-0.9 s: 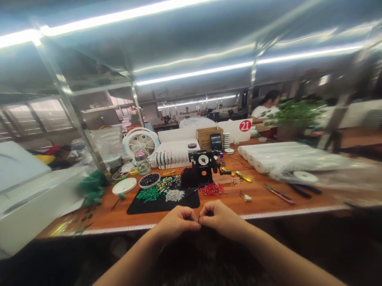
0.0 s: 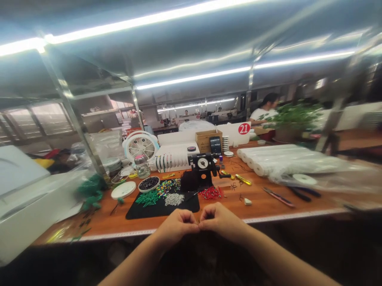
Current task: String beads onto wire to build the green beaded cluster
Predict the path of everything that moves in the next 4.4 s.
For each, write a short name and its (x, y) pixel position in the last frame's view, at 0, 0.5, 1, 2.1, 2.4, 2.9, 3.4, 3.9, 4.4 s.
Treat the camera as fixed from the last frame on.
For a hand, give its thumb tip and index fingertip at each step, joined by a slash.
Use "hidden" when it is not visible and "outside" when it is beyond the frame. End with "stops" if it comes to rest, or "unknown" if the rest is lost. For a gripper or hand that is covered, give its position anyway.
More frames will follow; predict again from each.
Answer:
dark beaded cord piece: (199, 225) (200, 227) (199, 230) (199, 223) (204, 225) (208, 226) (208, 220) stops
thin metal needle tool: (192, 196) (192, 196) (192, 196) (192, 196) (192, 196) (195, 191) (207, 231) (203, 228) (203, 227)
left hand: (202, 229)/(195, 230) (205, 237)/(198, 241) (206, 249)/(202, 251) (194, 219)/(197, 218) (188, 204)/(189, 201) (191, 193)/(192, 193) (204, 242)/(202, 219) (202, 238)/(204, 220) (202, 236)/(203, 221)
right hand: (201, 226)/(203, 228) (203, 233)/(203, 233) (202, 234)/(203, 233) (201, 223)/(200, 232) (206, 226)/(204, 232) (211, 227)/(210, 235) (212, 222)/(211, 231) (208, 219)/(207, 227) (209, 220)/(207, 228)

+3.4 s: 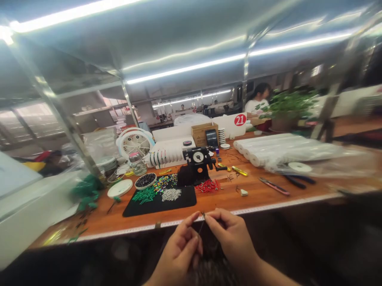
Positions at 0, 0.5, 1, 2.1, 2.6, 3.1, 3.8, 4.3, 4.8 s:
dark beaded cord piece: (203, 214) (201, 215) (201, 214) (196, 223) (196, 226) (195, 227) (197, 233) stops
left hand: (199, 237)/(197, 215) (197, 233)/(199, 215) (197, 232)/(198, 216) (196, 221)/(194, 225) (195, 223)/(192, 234) (194, 223)/(190, 233) (196, 228)/(191, 240) stops
right hand: (206, 217)/(206, 225) (203, 214)/(203, 222) (203, 215)/(203, 223) (199, 225)/(197, 232) (201, 231)/(201, 239) (202, 232)/(197, 237) (204, 238)/(203, 250) (203, 239)/(202, 247) (203, 238)/(202, 245)

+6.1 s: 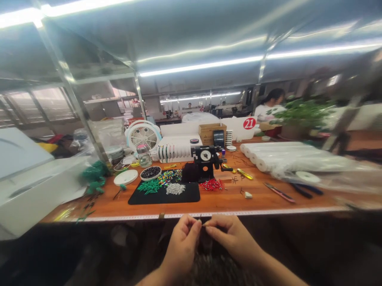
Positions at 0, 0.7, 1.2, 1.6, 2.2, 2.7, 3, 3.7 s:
right hand: (206, 229)/(205, 239) (206, 228)/(204, 232) (206, 227)/(205, 232) (205, 226)/(204, 234) (206, 226)/(203, 230) (206, 226)/(205, 234) (207, 226)/(203, 231) (207, 222)/(210, 232)

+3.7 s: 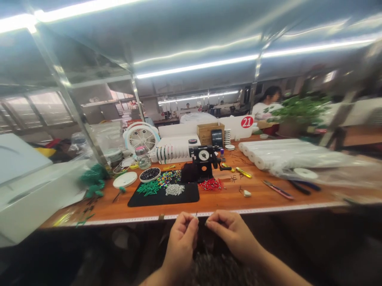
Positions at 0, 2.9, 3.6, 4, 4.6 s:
dark beaded cord piece: (199, 220) (202, 211) (198, 216) (195, 222) (195, 221)
dark blue-handled pliers: (301, 185) (269, 200) (243, 223) (222, 241) (218, 235)
left hand: (198, 218)/(195, 227) (201, 212)/(197, 211) (199, 216)/(197, 218) (194, 219)/(196, 218) (196, 222)/(198, 224)
right hand: (206, 222)/(209, 232) (267, 208)/(270, 218) unknown

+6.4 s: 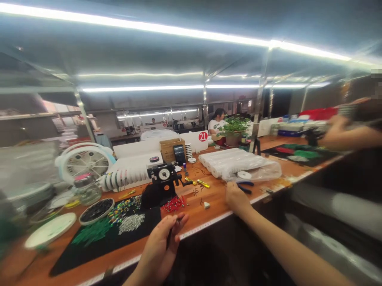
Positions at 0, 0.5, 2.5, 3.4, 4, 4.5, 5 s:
dark beaded cord piece: (178, 221) hidden hidden (233, 232) (232, 232) (235, 233) (236, 233)
pink thread snips: (219, 204) (205, 210) (233, 183) stops
yellow lighter: (204, 184) (204, 184) (233, 195) (239, 235) (234, 235) (237, 236) (239, 235)
right hand: (229, 189)/(226, 191) (207, 205)/(207, 227) (231, 197)/(227, 200) (240, 224)/(235, 248) (236, 226)/(230, 244) (238, 226)/(231, 245) (241, 226)/(234, 245)

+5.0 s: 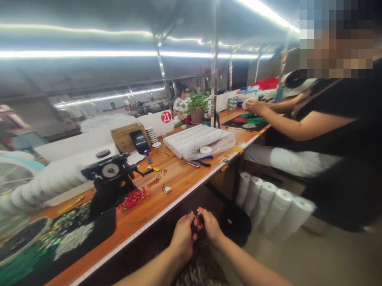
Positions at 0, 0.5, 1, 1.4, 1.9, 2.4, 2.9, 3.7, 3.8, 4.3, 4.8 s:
dark beaded cord piece: (195, 214) (194, 215) (195, 218) (190, 227) (151, 239) (124, 255) (131, 263) (142, 251) (147, 245) (148, 256) outside
thin metal needle tool: hidden hidden hidden hidden hidden hidden hidden (128, 269) (124, 269) (105, 225) hidden
yellow lighter: (199, 214) (200, 215) (206, 211) (172, 170) (175, 176) stops
left hand: (196, 211)/(196, 223) (197, 211)/(198, 223) (198, 214)/(198, 226) (194, 228)/(191, 239) unknown
right hand: (200, 206)/(195, 224) (201, 206)/(196, 223) (215, 200)/(204, 217) (174, 170)/(174, 172) (156, 243)/(150, 251) (146, 269)/(155, 272) (146, 263)/(151, 273) (149, 246)/(156, 253) (152, 239)/(156, 247) (150, 247)/(159, 255) outside

